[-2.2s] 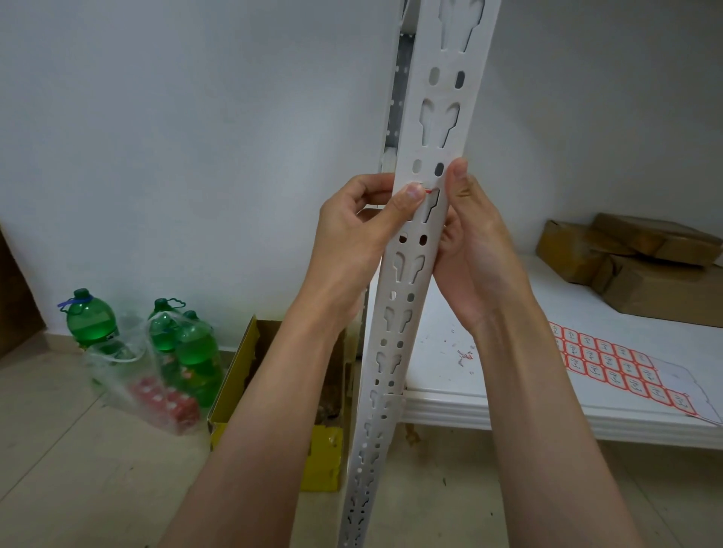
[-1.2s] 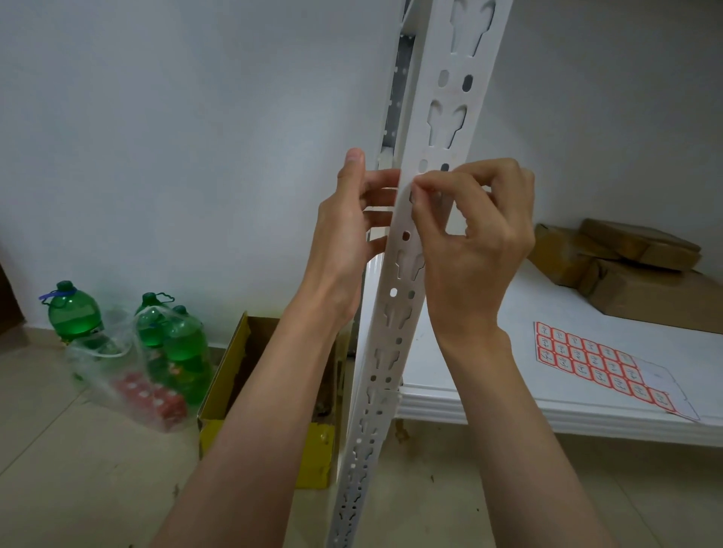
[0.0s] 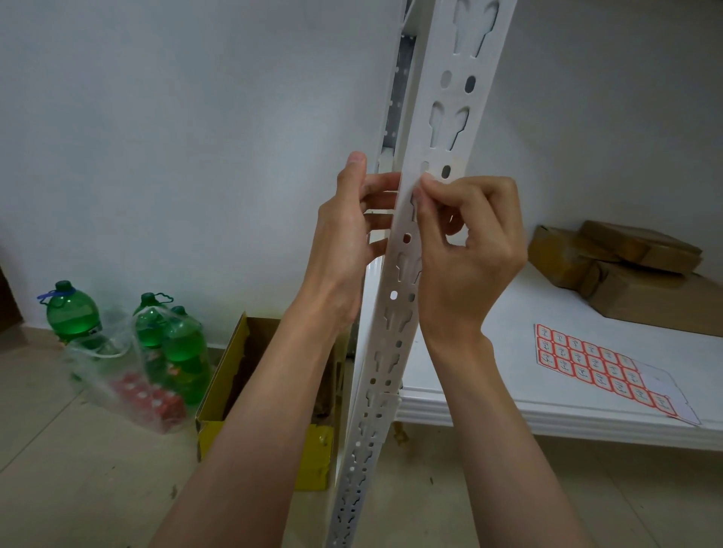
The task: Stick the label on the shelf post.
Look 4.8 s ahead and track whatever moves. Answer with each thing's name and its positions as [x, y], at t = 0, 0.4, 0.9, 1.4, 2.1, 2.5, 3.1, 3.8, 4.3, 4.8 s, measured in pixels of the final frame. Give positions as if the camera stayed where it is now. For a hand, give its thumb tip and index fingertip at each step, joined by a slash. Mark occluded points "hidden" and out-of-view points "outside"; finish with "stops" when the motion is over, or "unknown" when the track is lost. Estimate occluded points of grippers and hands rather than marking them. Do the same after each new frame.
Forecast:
left hand: [359, 157]/[415, 178] [361, 158]/[413, 179] [369, 161]/[418, 180] [421, 184]/[408, 172] [433, 166]/[416, 164] [426, 170]/[410, 172] [429, 175]/[417, 176] [377, 160]/[395, 165] [470, 171]/[409, 152] [406, 182]/[405, 187]
right hand: [430, 187]/[436, 184] [439, 188]/[440, 184] [471, 165]/[470, 162] [485, 168]/[477, 165] [482, 174]/[481, 174] [491, 175]/[483, 181] [493, 169]/[474, 213] [496, 175]/[482, 165] [473, 246]/[469, 260] [491, 319]/[468, 310]

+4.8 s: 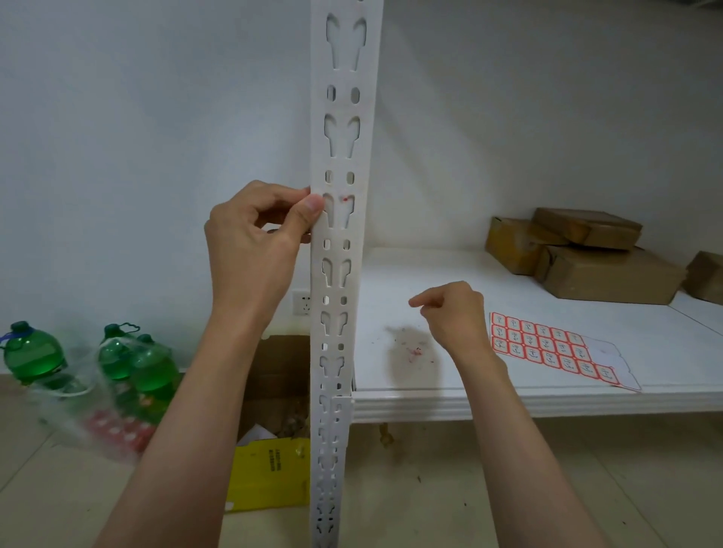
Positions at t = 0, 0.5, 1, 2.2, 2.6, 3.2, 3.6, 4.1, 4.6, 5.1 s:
left hand: [315, 192]/[315, 196] [289, 179]/[310, 166] [286, 174]/[309, 170] [318, 183]/[310, 171] [346, 196]/[318, 172] [354, 189]/[313, 183] [352, 191]/[312, 186] [354, 192]/[314, 188] [351, 197]/[309, 190] [292, 171]/[303, 170]
right hand: [437, 312]/[415, 306] [383, 179]/[389, 154] [339, 186]/[377, 153] [408, 191]/[405, 185] [411, 232]/[409, 230] [413, 269]/[397, 265] [403, 283]/[397, 284] [394, 293]/[390, 293] [411, 291]/[396, 289] [406, 295]/[406, 305]

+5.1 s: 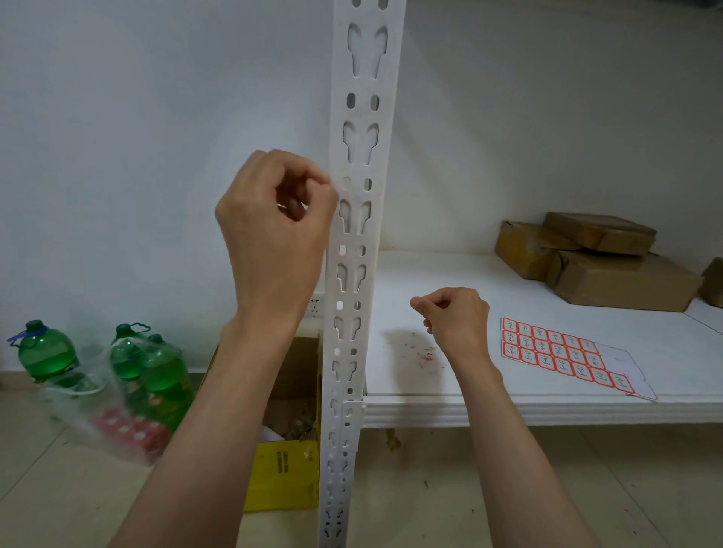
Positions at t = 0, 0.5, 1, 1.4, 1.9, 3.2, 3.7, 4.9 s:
left hand: [312, 178]/[322, 176] [477, 267]/[477, 269] [427, 337]/[418, 343] [415, 335]/[431, 344] [438, 323]/[438, 320] [314, 193]/[358, 187] [313, 196]/[355, 189] [315, 199]/[359, 198]
right hand: [419, 300]/[418, 310] [453, 328]/[442, 330] [447, 333]/[447, 333] [459, 314]/[442, 308] [457, 272]/[448, 287] [345, 189]/[359, 163] [346, 192]/[358, 164] [343, 186]/[356, 167]

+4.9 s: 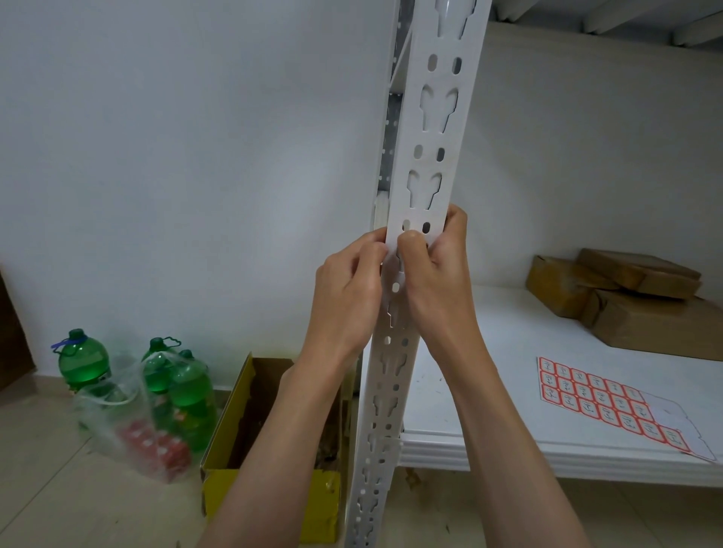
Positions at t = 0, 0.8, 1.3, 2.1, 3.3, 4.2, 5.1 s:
left hand: [373, 237]/[413, 238] [375, 235]/[416, 231] [387, 235]/[417, 230] [391, 227]/[401, 237] [390, 227]/[401, 234] [387, 229]/[398, 238] [416, 245]/[407, 221]
right hand: [400, 227]/[414, 210] [405, 234]/[413, 212] [402, 235]/[416, 208] [399, 228]/[426, 203] [399, 229]/[427, 204] [409, 230]/[424, 205] [472, 300]/[469, 301]

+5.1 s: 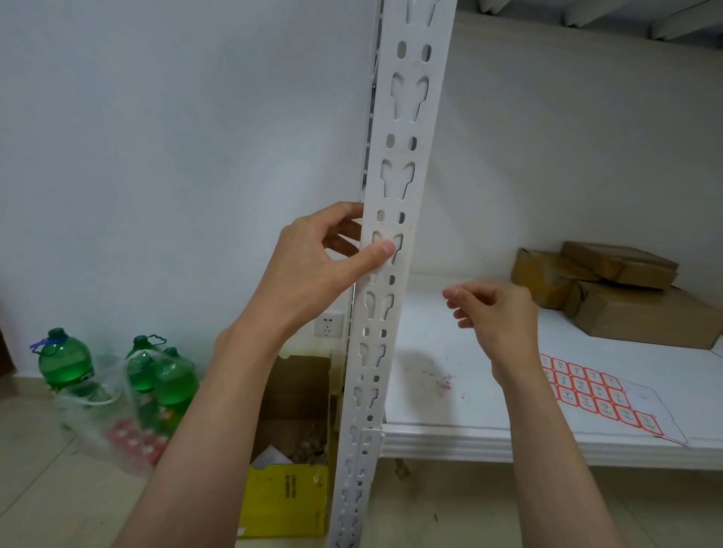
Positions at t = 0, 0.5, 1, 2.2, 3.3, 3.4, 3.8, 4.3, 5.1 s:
left hand: [391, 235]/[383, 212] [391, 235]/[382, 215] [372, 231]/[382, 207] [371, 231]/[379, 207] [385, 215]/[380, 225] [383, 214]/[377, 226] [390, 225]/[392, 218] [386, 219]/[390, 214] [383, 217]/[390, 212]
right hand: [452, 291]/[448, 292] [459, 280]/[455, 294] [370, 215]/[400, 178] [373, 215]/[399, 183] [403, 231]/[391, 193] [403, 231]/[391, 193] [398, 232]/[392, 193] [393, 232]/[386, 197] [392, 227]/[387, 193]

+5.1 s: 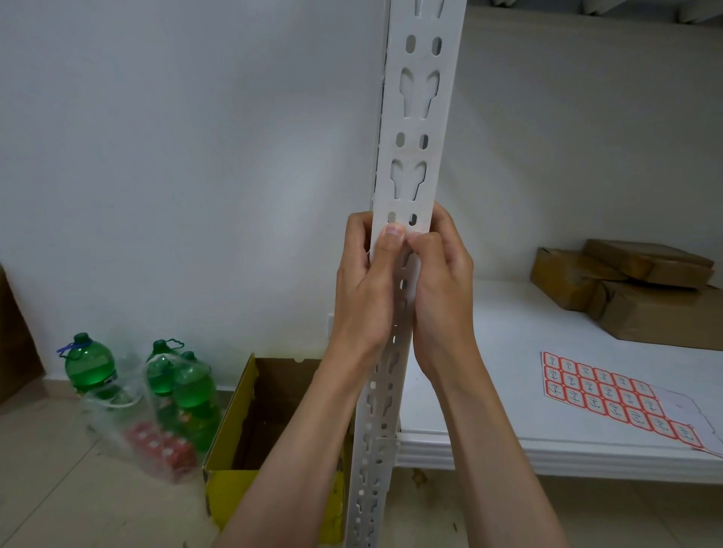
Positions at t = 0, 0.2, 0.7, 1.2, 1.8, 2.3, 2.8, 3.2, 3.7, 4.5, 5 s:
left hand: [394, 219]/[402, 214] [397, 217]/[403, 214] [346, 217]/[359, 209] [362, 201]/[365, 192] [373, 212]/[372, 202] [371, 213]/[374, 201] [370, 212]/[372, 202] [359, 212]/[367, 195] [364, 210]/[370, 195] stops
right hand: [404, 229]/[398, 194] [404, 227]/[401, 192] [400, 230]/[398, 199] [390, 215]/[396, 207] [382, 210]/[402, 204] [388, 212]/[402, 201] [386, 214]/[402, 203] [380, 220]/[403, 202] [391, 225]/[404, 200] [401, 225]/[402, 200] [397, 222]/[403, 202]

